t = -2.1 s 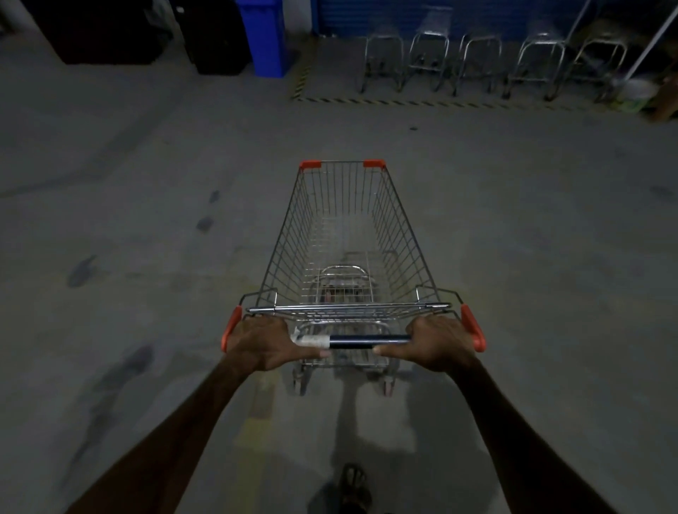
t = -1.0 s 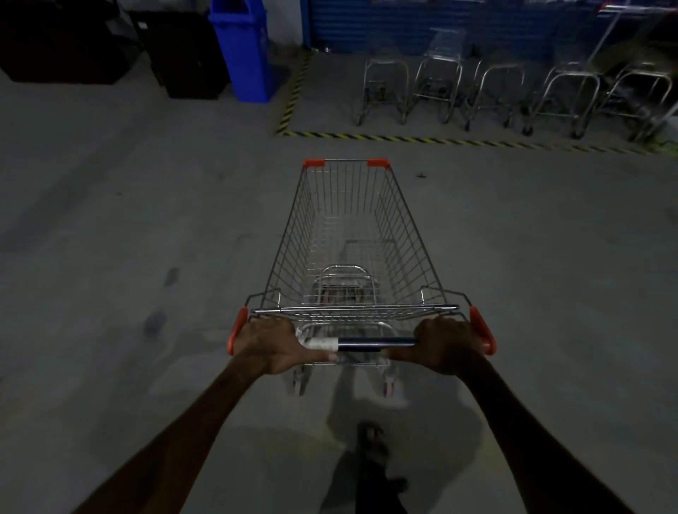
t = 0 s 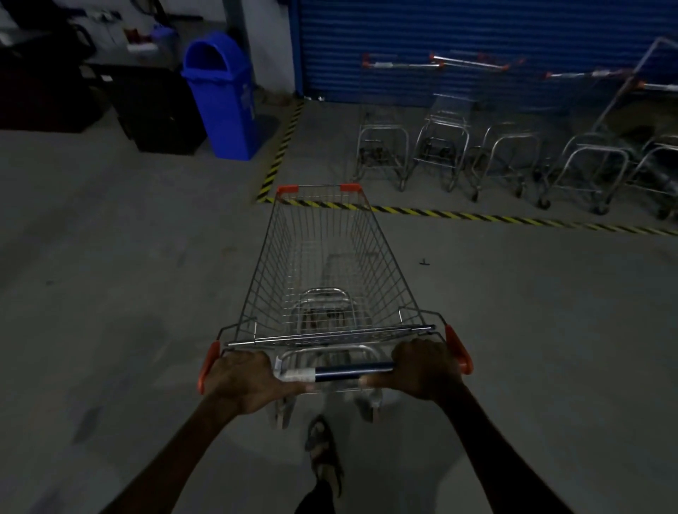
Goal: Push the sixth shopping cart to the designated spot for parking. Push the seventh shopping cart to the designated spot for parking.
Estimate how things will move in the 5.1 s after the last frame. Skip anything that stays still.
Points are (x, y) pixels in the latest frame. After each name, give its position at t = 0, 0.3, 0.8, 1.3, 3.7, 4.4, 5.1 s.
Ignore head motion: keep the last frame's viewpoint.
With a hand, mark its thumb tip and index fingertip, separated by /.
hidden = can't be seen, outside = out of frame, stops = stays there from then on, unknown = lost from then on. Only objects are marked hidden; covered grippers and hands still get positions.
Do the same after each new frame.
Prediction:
wire shopping cart with red corners: (323, 276) (327, 221) (334, 171) (330, 132) (310, 83) stops
left hand: (315, 386)/(267, 376) (321, 272)/(287, 274) (326, 189)/(297, 195) (325, 131)/(302, 142) (318, 66)/(315, 68) (343, 65)/(345, 64) (368, 31)/(368, 30)
right hand: (366, 385)/(398, 365) (355, 274)/(383, 277) (353, 191)/(378, 205) (346, 134)/(369, 145) (331, 66)/(337, 70) (359, 60)/(367, 66) (380, 27)/(388, 33)

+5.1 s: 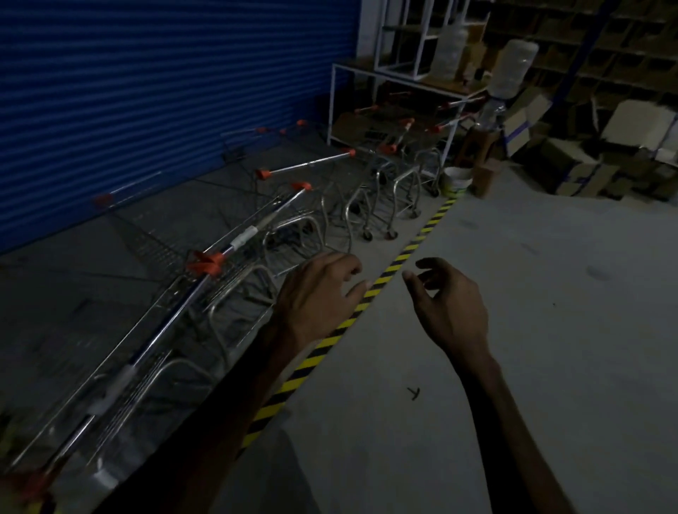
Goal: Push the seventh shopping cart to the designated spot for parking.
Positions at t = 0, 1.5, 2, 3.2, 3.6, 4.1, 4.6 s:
wire shopping cart with red corners: (90, 355) (90, 355) (62, 349) (78, 406) (73, 462) (35, 416) (11, 340)
left hand: (367, 281)/(357, 276) (150, 352)/(144, 347) (145, 352)/(120, 395) outside outside outside (8, 423)/outside
right hand: (406, 267)/(417, 263) (186, 327)/(194, 324) (168, 313)/(190, 306) (153, 505)/(210, 451) outside (116, 509)/(173, 458) (59, 387)/(106, 358)

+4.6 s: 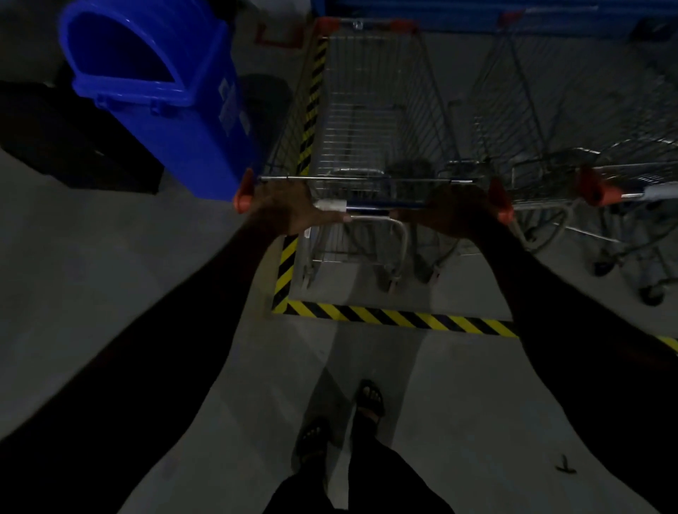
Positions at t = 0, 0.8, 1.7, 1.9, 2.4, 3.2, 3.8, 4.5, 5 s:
wire shopping cart with red corners: (366, 125) (360, 142) (357, 148) (358, 148) (357, 157) stops
wire shopping cart with red corners: (583, 122) (583, 122) (583, 122) (583, 122) (583, 122) (583, 122) (585, 123) (584, 147) (595, 199)
left hand: (354, 215)/(300, 223) (342, 245)/(291, 242) (335, 263)/(282, 258) (342, 264)/(307, 246) (510, 328)/(505, 309) outside outside/(675, 180) outside/(621, 228) outside/(602, 342)
right hand: (393, 215)/(434, 220) (389, 240)/(428, 247) (381, 259)/(423, 269) (387, 247)/(414, 255) (569, 331)/(580, 324) outside outside outside outside

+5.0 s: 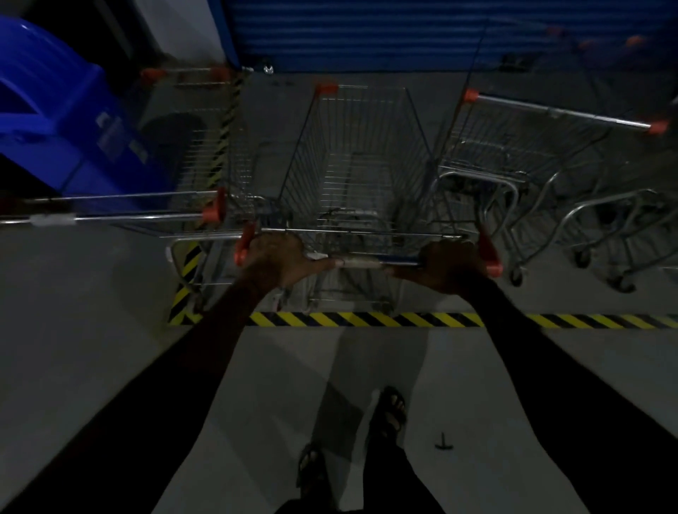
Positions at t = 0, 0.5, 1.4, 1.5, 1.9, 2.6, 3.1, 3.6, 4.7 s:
wire shopping cart with red corners: (362, 180) (349, 230) (348, 221) (347, 209) (344, 180) (340, 161) (348, 152) (346, 154) (329, 157)
left hand: (341, 259)/(290, 274) (305, 367)/(249, 369) (307, 342)/(252, 346) (312, 320)/(257, 326) (319, 259)/(270, 269) (321, 221)/(273, 237) (313, 211)/(269, 224) (317, 210)/(272, 223) (419, 258)/(417, 243)
right hand: (391, 272)/(438, 278) (372, 384)/(417, 366) (371, 352)/(414, 341) (373, 328)/(418, 322) (370, 263)/(417, 268) (365, 227)/(401, 234) (364, 219)/(403, 226) (363, 212)/(400, 219) (471, 264)/(481, 263)

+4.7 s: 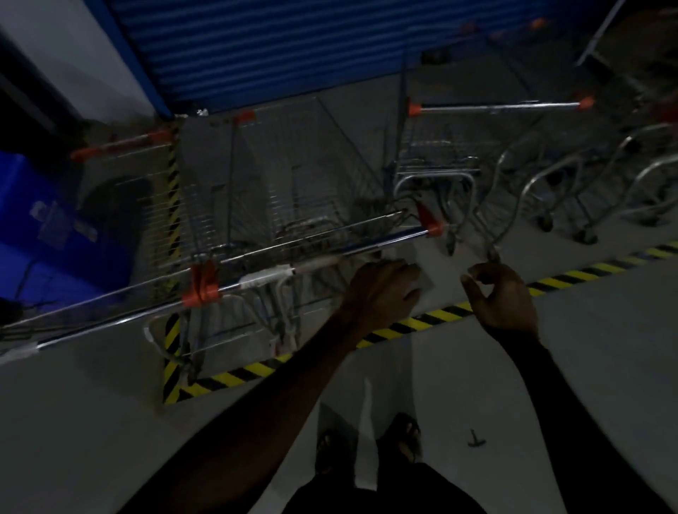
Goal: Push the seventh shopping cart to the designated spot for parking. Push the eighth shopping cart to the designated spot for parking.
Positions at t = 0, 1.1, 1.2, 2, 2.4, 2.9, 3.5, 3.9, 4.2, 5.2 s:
wire shopping cart with red corners: (466, 106) (466, 106) (466, 106) (466, 91) (483, 118) (515, 162) (535, 230) (537, 235) (532, 218) (471, 165)
left hand: (416, 289)/(409, 274) (523, 156)/(515, 160) (517, 135)/(505, 138) (489, 119)/(455, 123) (545, 160)/(511, 164) (597, 233)/(545, 249) (675, 357)/(575, 348) outside/(609, 373) outside/(599, 348) (573, 228)/(520, 250)
right hand: (465, 281)/(473, 276) (556, 168)/(562, 159) (550, 148)/(555, 141) (545, 111)/(545, 113) (588, 148)/(580, 146) (674, 216)/(677, 222) outside outside outside (628, 209)/(606, 213)

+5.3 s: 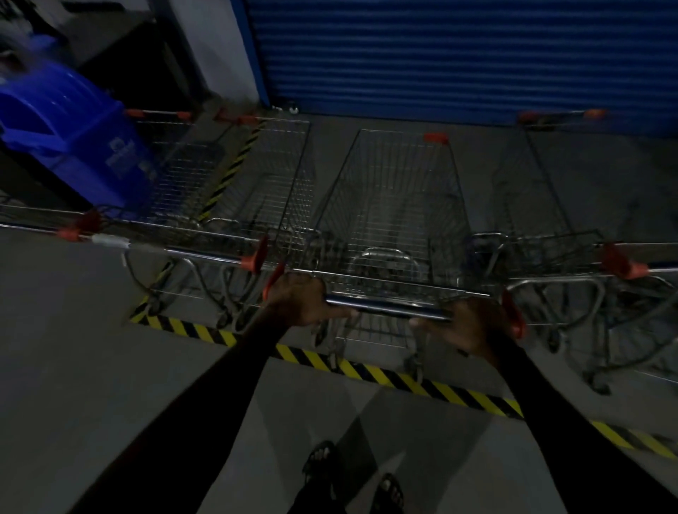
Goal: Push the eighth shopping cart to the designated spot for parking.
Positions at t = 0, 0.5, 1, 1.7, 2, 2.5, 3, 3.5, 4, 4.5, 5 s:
wire shopping cart with red corners: (396, 225) (397, 214) (398, 215) (400, 215) (399, 216) (382, 216) stops
left hand: (358, 313)/(313, 309) (345, 288)/(305, 282) (346, 288)/(313, 279) (356, 292)/(353, 266) (364, 295)/(365, 275) (467, 362)/(467, 351) outside outside outside outside outside
right hand: (412, 320)/(440, 328) (399, 296)/(425, 307) (398, 296)/(435, 314) (427, 292)/(448, 301) (441, 293)/(451, 294) (520, 368)/(530, 363) outside outside outside outside outside

